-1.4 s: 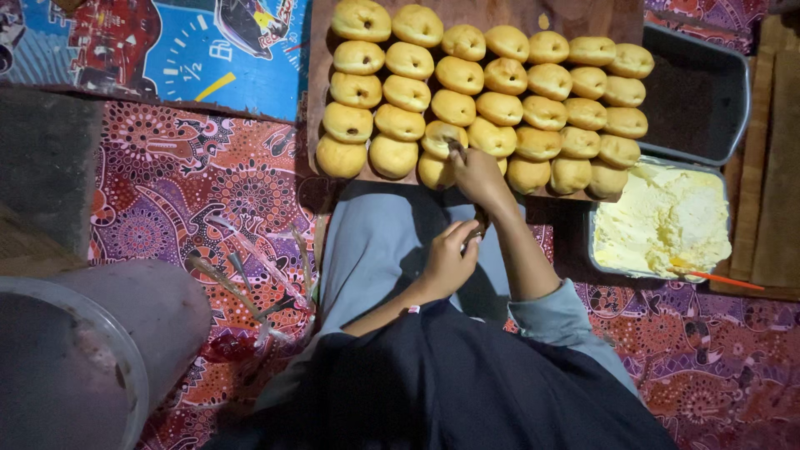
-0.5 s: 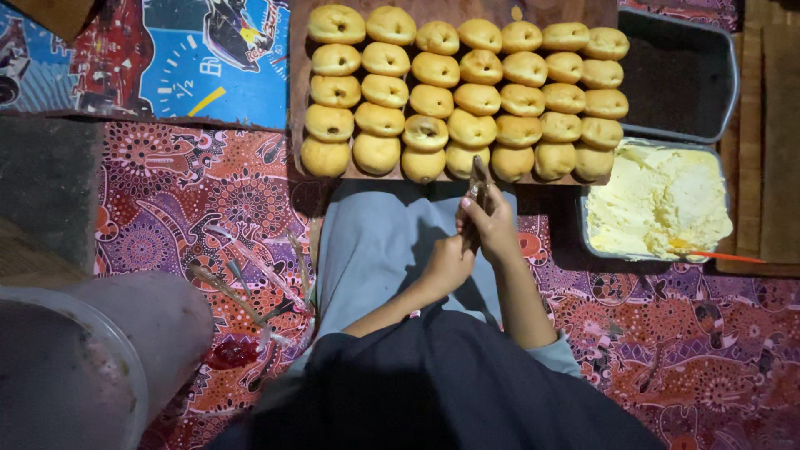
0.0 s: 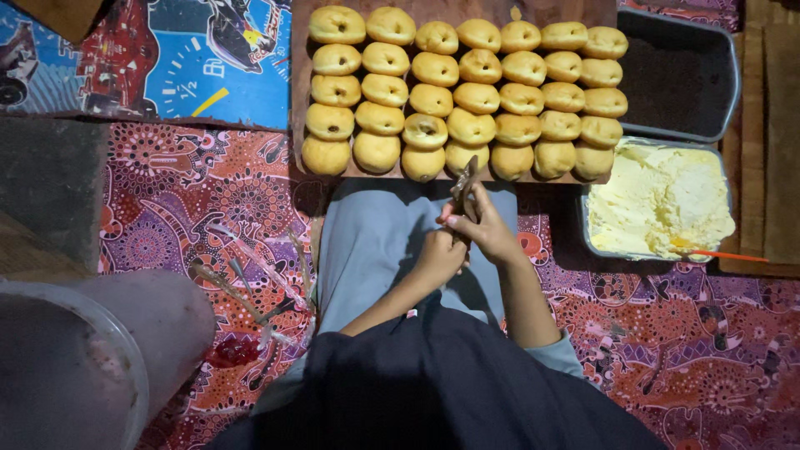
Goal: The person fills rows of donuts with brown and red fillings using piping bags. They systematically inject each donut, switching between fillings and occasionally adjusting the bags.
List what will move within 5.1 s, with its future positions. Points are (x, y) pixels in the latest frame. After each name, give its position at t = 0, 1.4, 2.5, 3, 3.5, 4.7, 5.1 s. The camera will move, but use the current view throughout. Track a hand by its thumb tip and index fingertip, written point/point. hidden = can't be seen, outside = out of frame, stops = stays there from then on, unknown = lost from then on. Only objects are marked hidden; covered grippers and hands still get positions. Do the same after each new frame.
nearly empty brown piping bag: (466, 198) (489, 218) (483, 197) (482, 188) (480, 183) (499, 199) (497, 205)
left hand: (464, 237)/(466, 247) (479, 256)/(477, 278) (469, 229)/(480, 220) (472, 216)/(483, 210) (472, 210)/(481, 209) (477, 229)/(489, 220) (477, 248)/(485, 241)
right hand: (448, 219)/(453, 192) (483, 208)/(477, 203) (447, 144)/(465, 140) (441, 135)/(460, 129) (435, 131)/(460, 136) (537, 201)/(504, 190) (504, 187)/(489, 178)

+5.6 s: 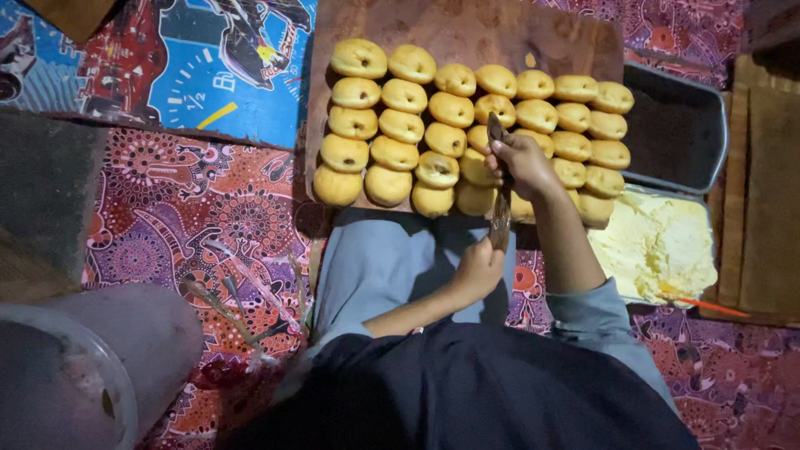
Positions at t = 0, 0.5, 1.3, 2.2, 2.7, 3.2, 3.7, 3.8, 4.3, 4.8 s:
nearly empty brown piping bag: (502, 194) (498, 182) (494, 181) (518, 211) (549, 288) (607, 319) (618, 308) (610, 298) (598, 269) (598, 235)
left hand: (496, 249)/(495, 250) (498, 232)/(497, 234) (509, 227)/(507, 234) (485, 265)/(490, 277) (520, 297)/(521, 316) (581, 321)/(570, 333) (586, 302)/(563, 318) (579, 292)/(562, 311) (574, 273)/(567, 267) (543, 273)/(538, 292)
right hand: (492, 141)/(487, 151) (467, 132)/(472, 148) (459, 124)/(459, 140) (547, 217)/(514, 204) (538, 318)/(518, 294) (588, 341)/(573, 302) (600, 319)/(595, 304) (587, 304)/(584, 290) (581, 270)/(576, 265) (596, 251)/(580, 259)

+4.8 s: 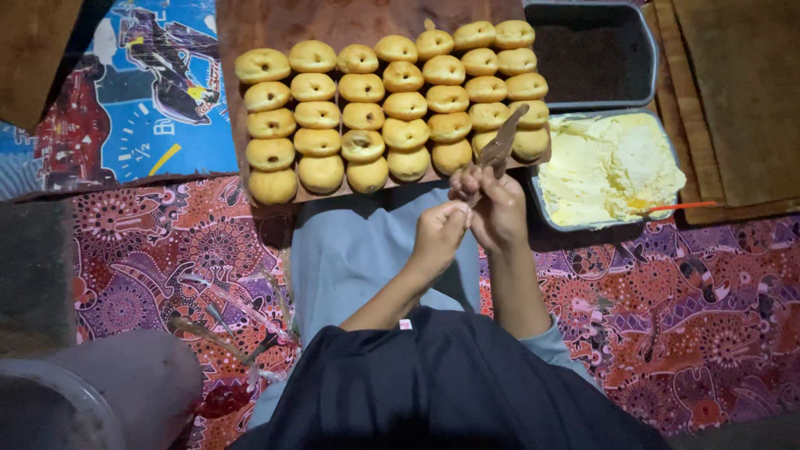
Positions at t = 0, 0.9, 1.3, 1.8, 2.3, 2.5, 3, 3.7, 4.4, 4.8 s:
nearly empty brown piping bag: (492, 156) (440, 178) (430, 165) (426, 168) (422, 168) (426, 162) (420, 121) (419, 124) (420, 128) (424, 130)
left hand: (462, 210)/(464, 229) (440, 227)/(441, 243) (435, 239)/(434, 249) (444, 254)/(442, 262) (452, 242)/(452, 251) (457, 230)/(457, 238) (446, 182)/(447, 191) (442, 182)/(443, 190) (437, 182)/(438, 189) (444, 188)/(445, 195)
right hand: (488, 169)/(479, 182) (439, 192)/(436, 214) (417, 178)/(423, 190) (411, 161)/(416, 173) (389, 145)/(392, 135) (385, 128)/(393, 129) (371, 89)/(379, 95) (375, 87)/(388, 90) (376, 83)/(391, 90) (381, 88)/(396, 96)

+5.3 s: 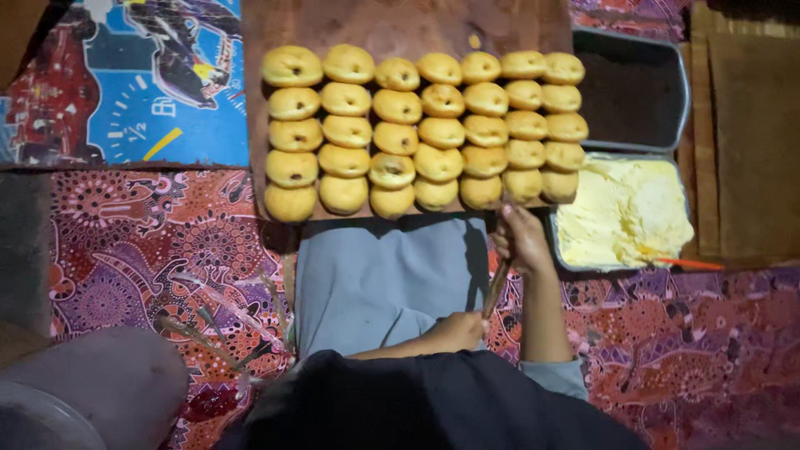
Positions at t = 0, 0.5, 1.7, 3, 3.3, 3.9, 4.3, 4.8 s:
nearly empty brown piping bag: (504, 260) (489, 270) (477, 257) (555, 266) (539, 263) (506, 243) (502, 237) (509, 238)
left hand: (488, 324)/(483, 325) (473, 326)/(468, 331) (470, 313)/(466, 321) (511, 333)/(502, 341) (505, 332)/(496, 339) (492, 312)/(486, 322) (491, 304)/(487, 311) (499, 300)/(495, 309)
right hand: (506, 206)/(504, 215) (494, 217)/(490, 227) (486, 199)/(483, 215) (559, 251)/(553, 267) (550, 221)/(544, 237) (501, 194)/(502, 212) (493, 188)/(497, 205) (501, 183)/(509, 202)

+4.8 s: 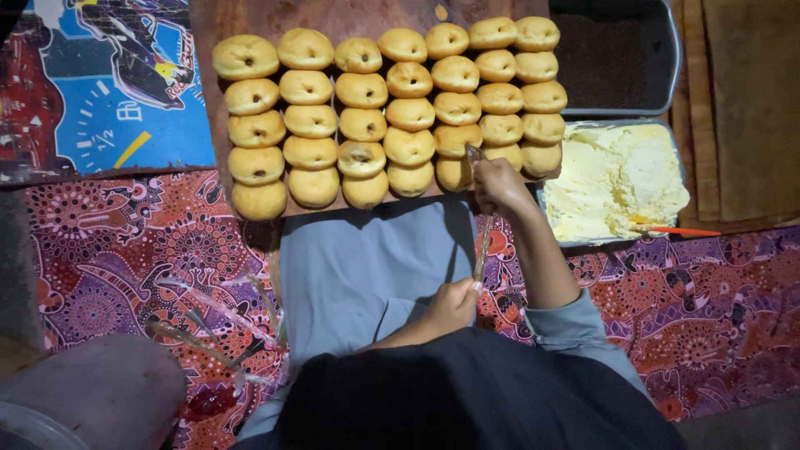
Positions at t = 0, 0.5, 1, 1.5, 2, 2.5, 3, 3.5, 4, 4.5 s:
nearly empty brown piping bag: (486, 219) (486, 219) (472, 214) (472, 214) (470, 216) (471, 221) (479, 235) (342, 291) outside outside
left hand: (478, 284)/(475, 293) (489, 280)/(487, 289) (492, 273)/(492, 282) (499, 276)/(494, 285) (499, 281)/(495, 290) (503, 288)/(497, 299) (509, 299)/(501, 308) (381, 309)/(390, 307) (214, 430)/(220, 419) outside
right hand: (475, 162)/(484, 181) (475, 152)/(483, 180) (472, 147)/(478, 171) (474, 147)/(481, 158) (471, 148)/(481, 158) (474, 147)/(483, 159) (477, 153)/(494, 166) (398, 280)/(371, 269) (331, 300)/(326, 302) (267, 362)/(255, 361)

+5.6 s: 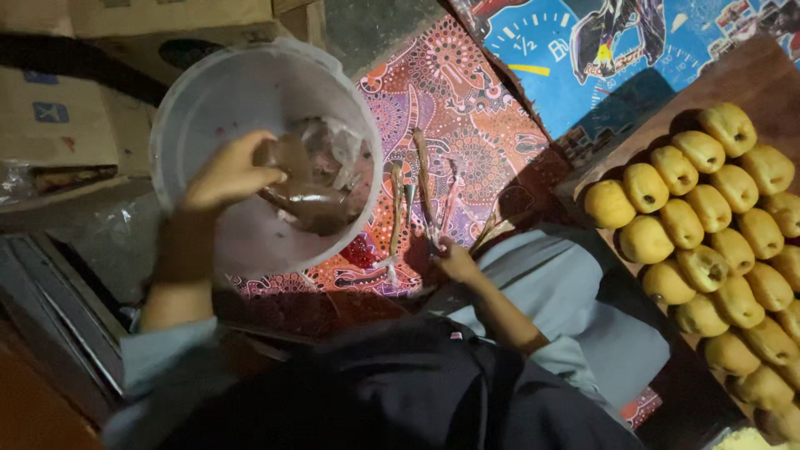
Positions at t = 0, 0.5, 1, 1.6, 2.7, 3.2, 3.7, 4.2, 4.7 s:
black-handled scissors: (438, 247) (472, 259) (493, 246) (524, 261) (540, 285) (598, 350) (670, 447) (667, 443) (664, 436)
brown piping bag: (290, 165) (334, 167) (376, 183) (342, 178) hidden hidden hidden hidden hidden
full brown piping bag: (320, 210) (320, 210) (320, 210) (320, 210) (362, 218) (556, 322) (493, 346) (490, 365) (492, 370)
left hand: (276, 178)/(271, 145) (315, 152)/(308, 130) (349, 175)/(332, 143) (333, 173)/(332, 171) (356, 229)/(376, 183) (551, 339)/(562, 286) (524, 343)/(537, 325) (521, 372)/(531, 368) (526, 383)/(534, 377)
right hand: (431, 259)/(433, 243) (471, 262)/(466, 254) (474, 261)/(470, 220) (517, 268)/(507, 251) (517, 303)/(513, 254) (561, 331)/(551, 307) (578, 416)/(594, 379) (582, 447)/(600, 413) (583, 443)/(599, 415)

